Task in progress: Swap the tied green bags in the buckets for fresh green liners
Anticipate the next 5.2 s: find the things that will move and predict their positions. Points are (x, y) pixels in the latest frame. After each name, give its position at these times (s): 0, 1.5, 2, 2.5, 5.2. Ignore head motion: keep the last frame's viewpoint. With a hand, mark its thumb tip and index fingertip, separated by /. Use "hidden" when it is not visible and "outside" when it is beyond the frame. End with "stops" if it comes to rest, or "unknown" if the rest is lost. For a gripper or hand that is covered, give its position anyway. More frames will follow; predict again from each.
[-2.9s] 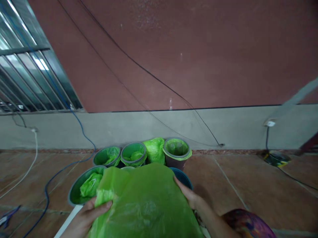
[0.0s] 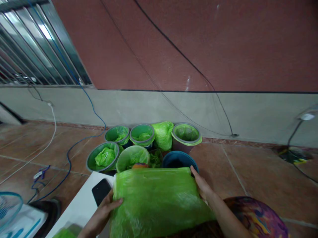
fresh green bin liner: (157, 200) (168, 175) (164, 170) (175, 167) (184, 172)
left hand: (124, 199)/(126, 183) (125, 170)/(124, 168) (129, 162)/(129, 161) (167, 160)/(167, 159) (163, 161)/(165, 163)
right hand: (191, 169)/(185, 175) (216, 176)/(210, 174) (205, 165)/(202, 164) (193, 173)/(189, 169) (201, 170)/(199, 172)

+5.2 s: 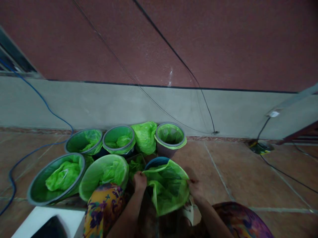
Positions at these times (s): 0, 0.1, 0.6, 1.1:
fresh green bin liner: (168, 186) (168, 183) (167, 192) (171, 193)
left hand: (143, 174)/(146, 176) (139, 174)/(142, 175) (141, 177)/(142, 167) (156, 175)/(159, 173)
right hand: (186, 180)/(184, 183) (194, 184)/(191, 184) (172, 173)/(170, 175) (173, 163)/(171, 166)

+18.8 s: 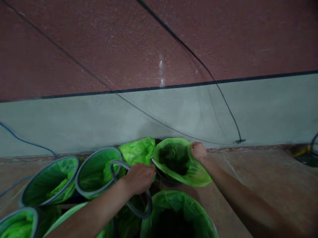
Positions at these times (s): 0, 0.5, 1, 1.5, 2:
grey plastic bucket rim ring: (131, 188) (127, 191) (123, 195) (123, 196) (100, 219)
left hand: (154, 179)/(156, 170) (153, 177)/(158, 176) (153, 182)/(155, 179) (148, 177)/(145, 178) (91, 161)/(101, 168)
right hand: (192, 146)/(191, 148) (197, 148)/(197, 148) (186, 186)/(182, 183) (194, 187)/(187, 176) (193, 216)/(189, 182)

